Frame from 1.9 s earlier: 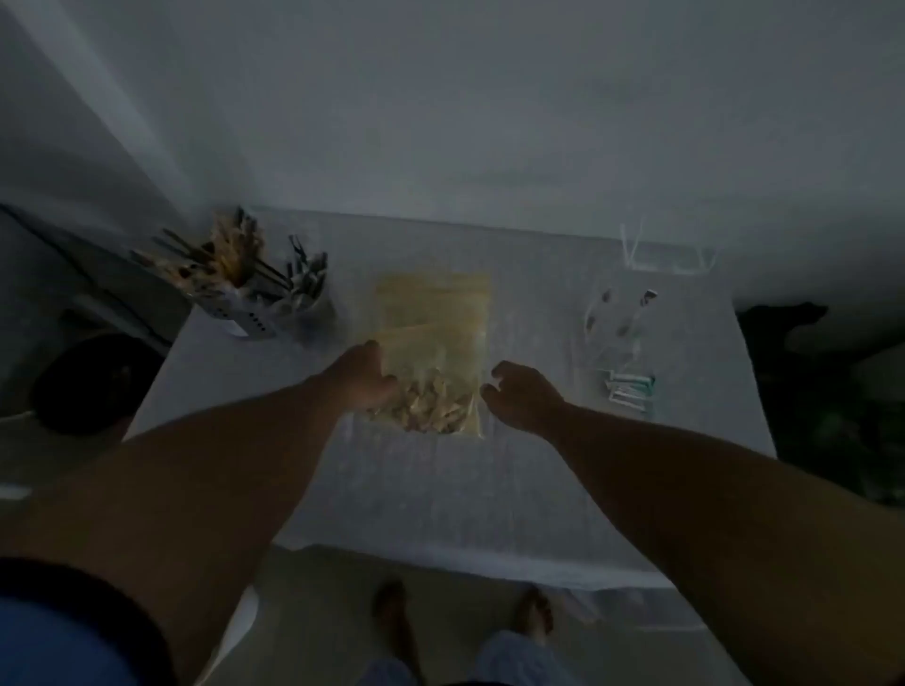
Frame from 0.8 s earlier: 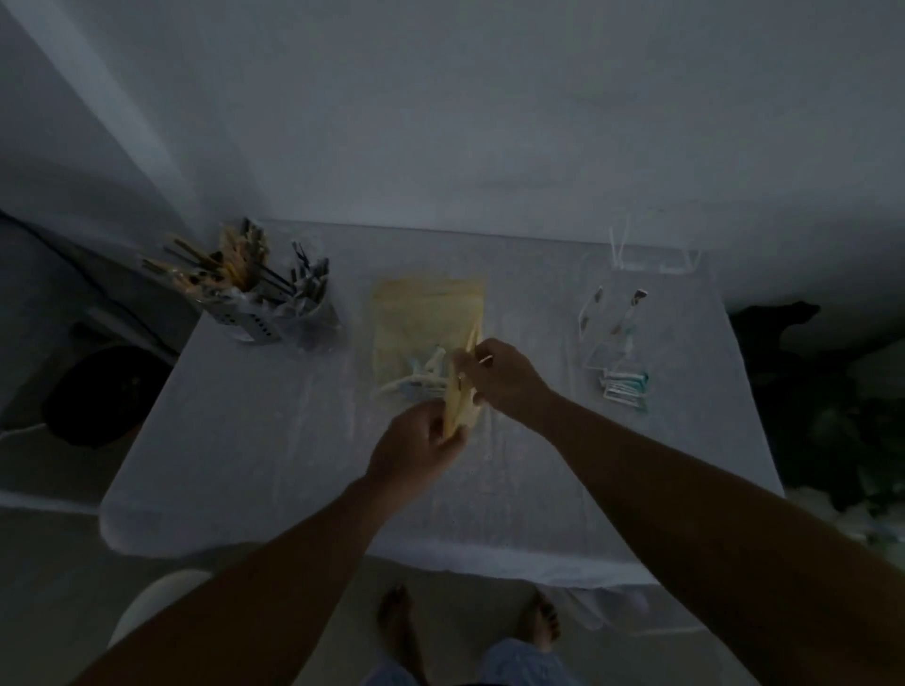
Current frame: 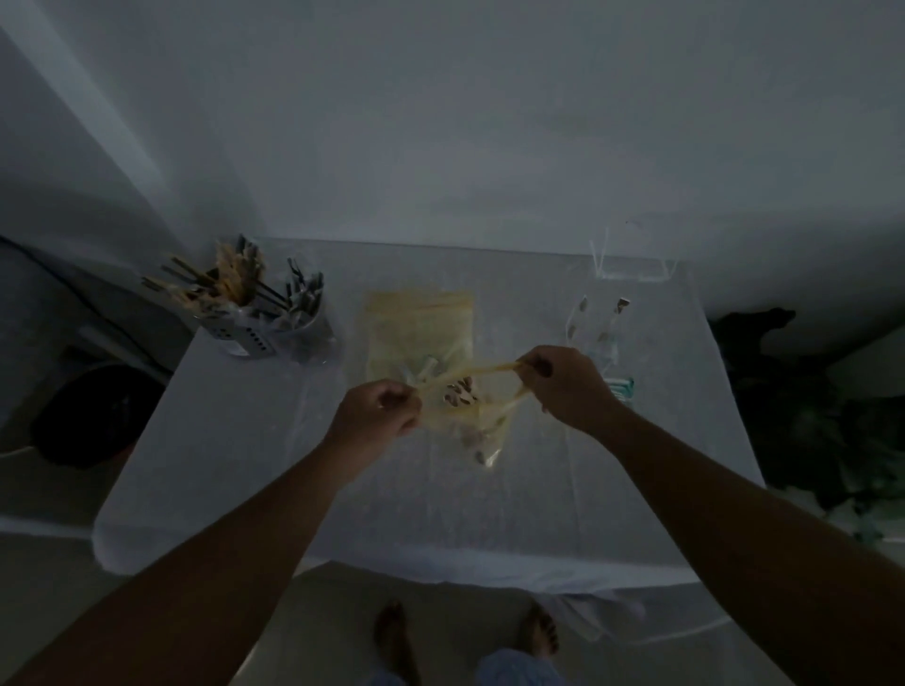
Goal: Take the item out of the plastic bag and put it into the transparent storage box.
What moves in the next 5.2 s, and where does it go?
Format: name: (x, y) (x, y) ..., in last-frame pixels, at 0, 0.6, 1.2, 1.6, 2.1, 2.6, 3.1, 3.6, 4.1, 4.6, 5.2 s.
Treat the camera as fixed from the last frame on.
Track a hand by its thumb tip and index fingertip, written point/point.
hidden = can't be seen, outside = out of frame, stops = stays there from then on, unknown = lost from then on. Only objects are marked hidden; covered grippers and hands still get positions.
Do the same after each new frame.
yellow zip bag of brown sachets: (474, 406) (482, 431) (473, 425) (503, 419) (531, 413) (527, 418) (498, 430) (460, 437) (470, 425) (481, 433) (482, 432)
brown and white sachet: hidden hidden hidden (582, 376) (665, 297) (625, 316) stops
brown and white sachet: hidden hidden hidden hidden hidden hidden hidden hidden hidden (562, 383) (665, 293)
left hand: (417, 405)/(418, 402) (460, 441)/(454, 440) (459, 441)/(447, 437) (482, 423)/(479, 422) (517, 411)/(509, 410) (505, 413)/(501, 412) (484, 424)/(473, 424) (444, 456)/(440, 455) (455, 448)/(448, 450) (455, 445)/(453, 442) (466, 437)/(456, 440)
right hand: (522, 365)/(519, 374) (473, 427)/(471, 409) (460, 426)/(454, 421) (601, 360)/(604, 357) (678, 277)/(682, 283) (646, 291)/(675, 283) (490, 428)/(489, 427) (464, 446)/(470, 435) (454, 438)/(458, 439) (565, 380)/(571, 377) (662, 282)/(668, 291)

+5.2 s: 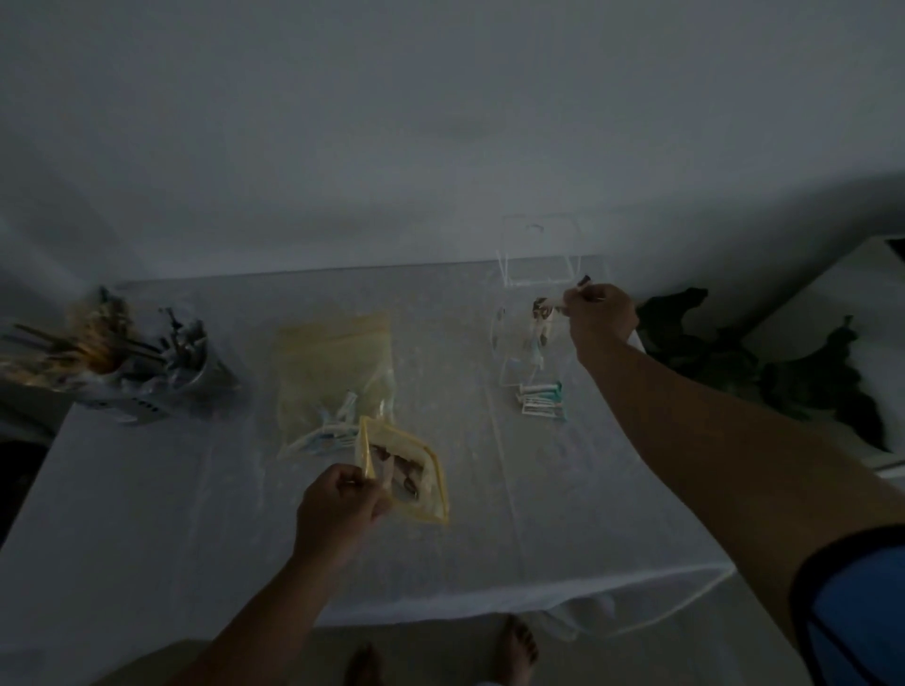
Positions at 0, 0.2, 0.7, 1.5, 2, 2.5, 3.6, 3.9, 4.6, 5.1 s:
yellow zip bag of brown sachets: (403, 471) (405, 467) (409, 462) (407, 464) (401, 464) (401, 476) (386, 471) (378, 474) (387, 481) (406, 480)
brown and white sachet: (573, 297) (569, 296) (553, 325) (547, 331) (547, 331) (547, 331) hidden hidden hidden hidden
brown and white sachet: hidden hidden hidden hidden hidden (572, 338) (550, 319) stops
brown and white sachet: hidden hidden hidden hidden hidden hidden hidden hidden (394, 467) (411, 450)
left hand: (386, 480)/(376, 485) (391, 475)/(380, 483) (391, 466)/(382, 470) (387, 468)/(380, 468) (390, 477)/(379, 487) (375, 492)/(373, 488) (367, 482)/(362, 481) (359, 499)/(355, 498) (356, 500)/(350, 497) (366, 495)/(360, 490)
right hand: (570, 285)/(578, 292) (559, 291)/(568, 299) (568, 314)/(569, 314) (425, 427)/(424, 430) (393, 468)/(402, 462) (565, 342)/(562, 348) (381, 467)/(391, 459) (381, 466)/(387, 451) (387, 486)/(395, 465) (425, 453)/(429, 455)

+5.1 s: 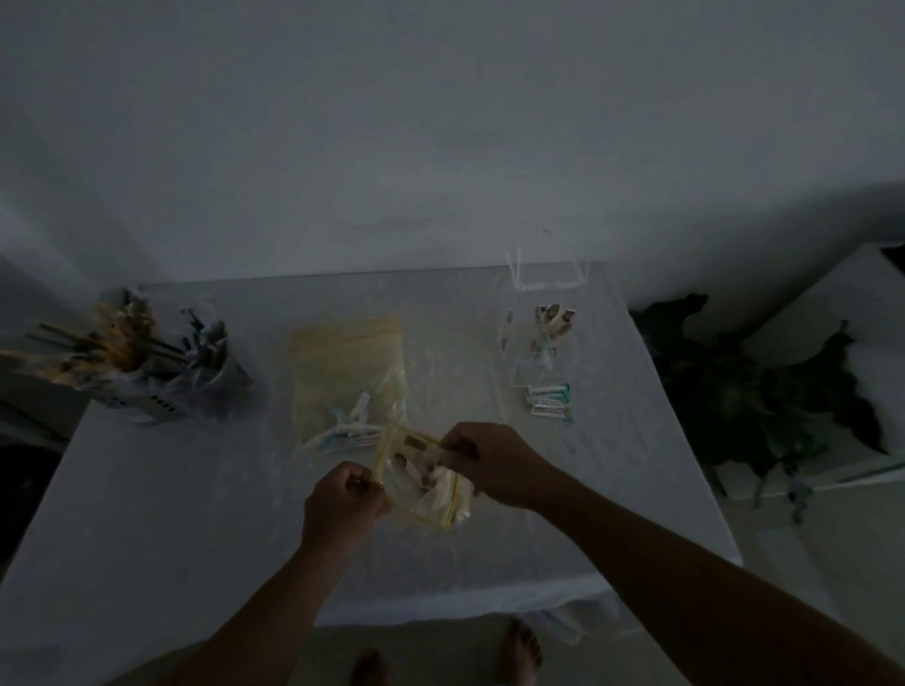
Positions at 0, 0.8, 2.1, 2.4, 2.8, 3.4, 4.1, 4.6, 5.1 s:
yellow zip bag of brown sachets: (423, 478) (413, 464) (428, 472) (413, 463) (417, 470) (432, 486) stops
brown and white sachet: hidden hidden hidden hidden hidden (491, 395) (546, 302) (543, 322) (543, 325)
left hand: (384, 492)/(378, 488) (407, 486)/(396, 483) (400, 484)/(392, 481) (398, 485)/(393, 481) (395, 494)/(393, 492) (384, 504)/(381, 501) (380, 506)/(376, 502) (380, 498)/(375, 496) (382, 495)/(380, 493)
right hand: (442, 451)/(445, 454) (446, 495)/(446, 478) (430, 457)/(429, 463) (409, 475)/(431, 449) (415, 480)/(421, 470) (492, 398)/(495, 397) (545, 297)/(552, 305) (537, 310)/(541, 314) (533, 301)/(537, 309)

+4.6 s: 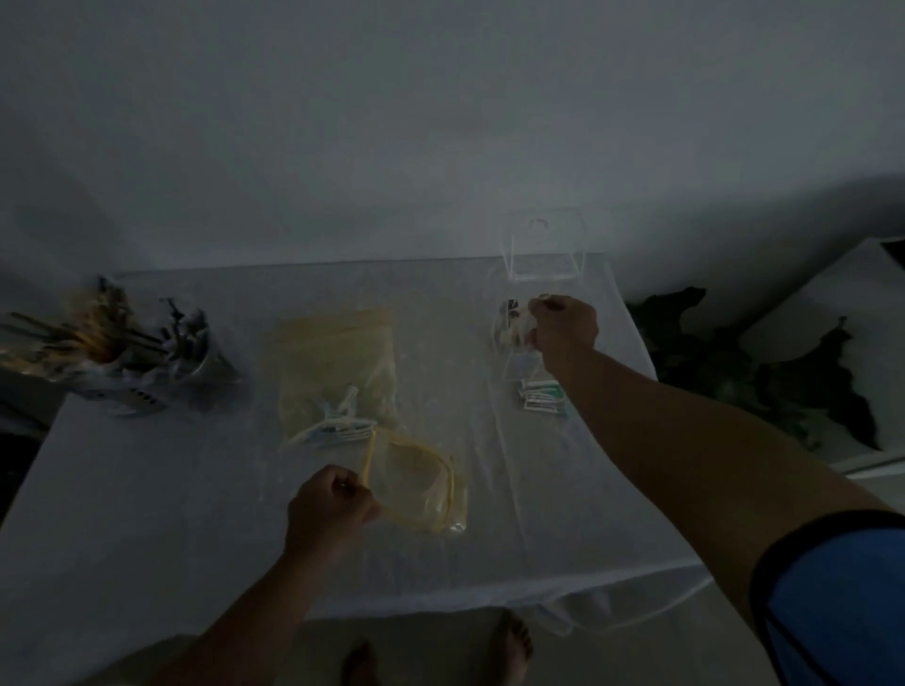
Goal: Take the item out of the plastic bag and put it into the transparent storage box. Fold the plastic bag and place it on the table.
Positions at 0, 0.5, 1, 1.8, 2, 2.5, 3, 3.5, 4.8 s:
yellow zip bag of brown sachets: (414, 482) (417, 482) (430, 468) (548, 469) (586, 480) (669, 476) (668, 464) (637, 476) (602, 451)
left hand: (367, 495)/(362, 492) (369, 492)/(367, 489) (399, 478)/(396, 478) (520, 538)/(520, 465) (542, 555)/(540, 469) (612, 555)/(601, 479) (629, 548)/(606, 463) (546, 516)/(540, 462) (305, 414)/(289, 431)
right hand: (532, 302)/(536, 307) (527, 292)/(532, 300) (424, 519)/(459, 468) (556, 512)/(554, 521) (607, 517)/(601, 513) (698, 510)/(697, 494) (644, 505)/(648, 466) (640, 486)/(645, 457) (379, 418)/(391, 419)

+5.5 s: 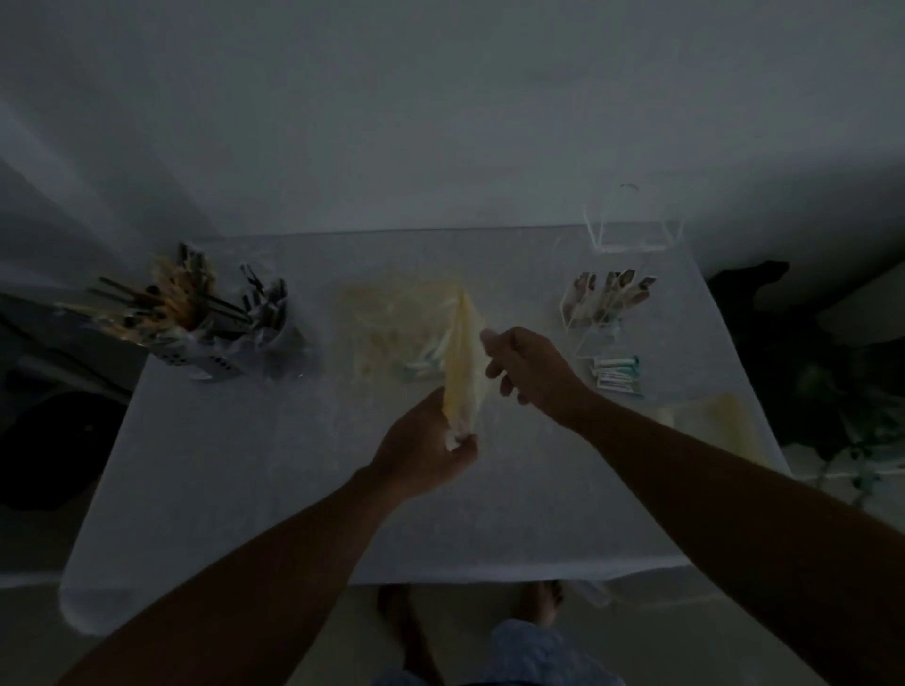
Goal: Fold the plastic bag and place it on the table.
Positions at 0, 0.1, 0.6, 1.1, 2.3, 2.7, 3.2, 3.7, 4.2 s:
yellow zip bag of blue-white sachets: (462, 371) (476, 375) (485, 394) (498, 382) (490, 404) (486, 408) (488, 411) (470, 407) (489, 402)
blue and white sachet: hidden hidden hidden hidden hidden hidden hidden (462, 426) (587, 346)
left hand: (475, 438)/(463, 400) (495, 447)/(482, 402) (494, 392)/(480, 351) (450, 373)/(449, 366) (452, 395)/(447, 404) (453, 401)/(453, 402) (451, 412)/(448, 414) (436, 413)/(433, 420) (458, 401)/(447, 407)
right hand: (483, 333)/(491, 356) (481, 356)/(493, 368) (498, 378)/(498, 380) (547, 348)/(550, 353) (496, 383)/(508, 351) (478, 403)/(486, 379) (466, 416)/(462, 406) (469, 425)/(454, 413) (587, 341)/(595, 338)

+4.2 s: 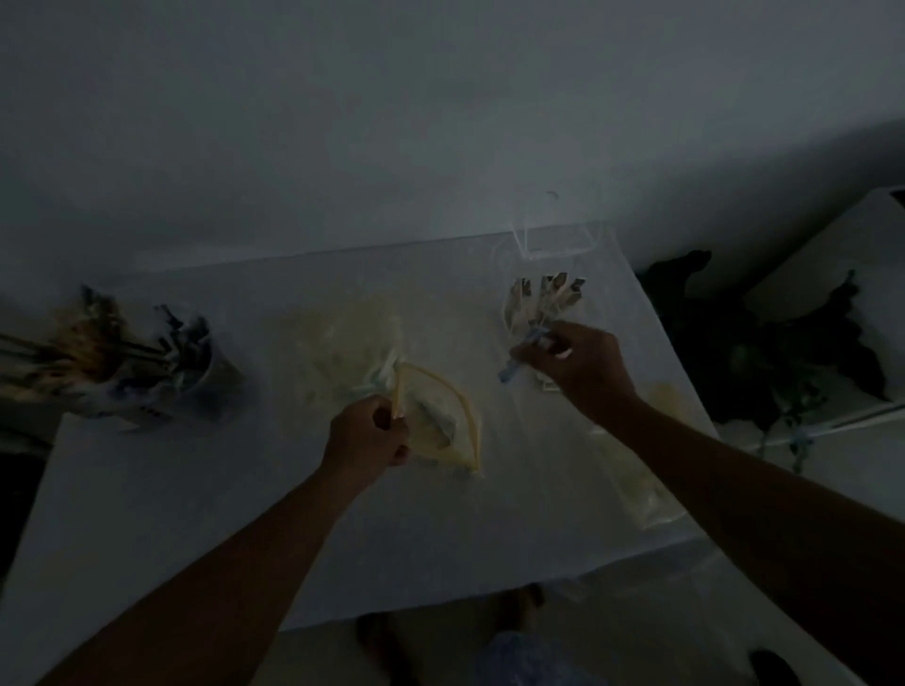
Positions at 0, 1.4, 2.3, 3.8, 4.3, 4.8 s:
yellow zip bag of blue-white sachets: (437, 419) (452, 421) (464, 428) (443, 448) (458, 447) (458, 450)
blue and white sachet: (525, 352) (534, 330) (534, 330) (534, 330) (534, 330) hidden
blue and white sachet: hidden hidden hidden (457, 415) (580, 293) (543, 302)
left hand: (403, 422)/(393, 429) (412, 424)/(414, 417) (424, 435)/(418, 427) (385, 458)/(388, 456) (396, 452)/(398, 451) (395, 453)/(399, 450)
right hand: (519, 350)/(528, 345) (481, 415)/(473, 400) (466, 431)/(456, 427) (456, 415)/(454, 411) (575, 299)/(573, 295) (542, 306)/(548, 297)

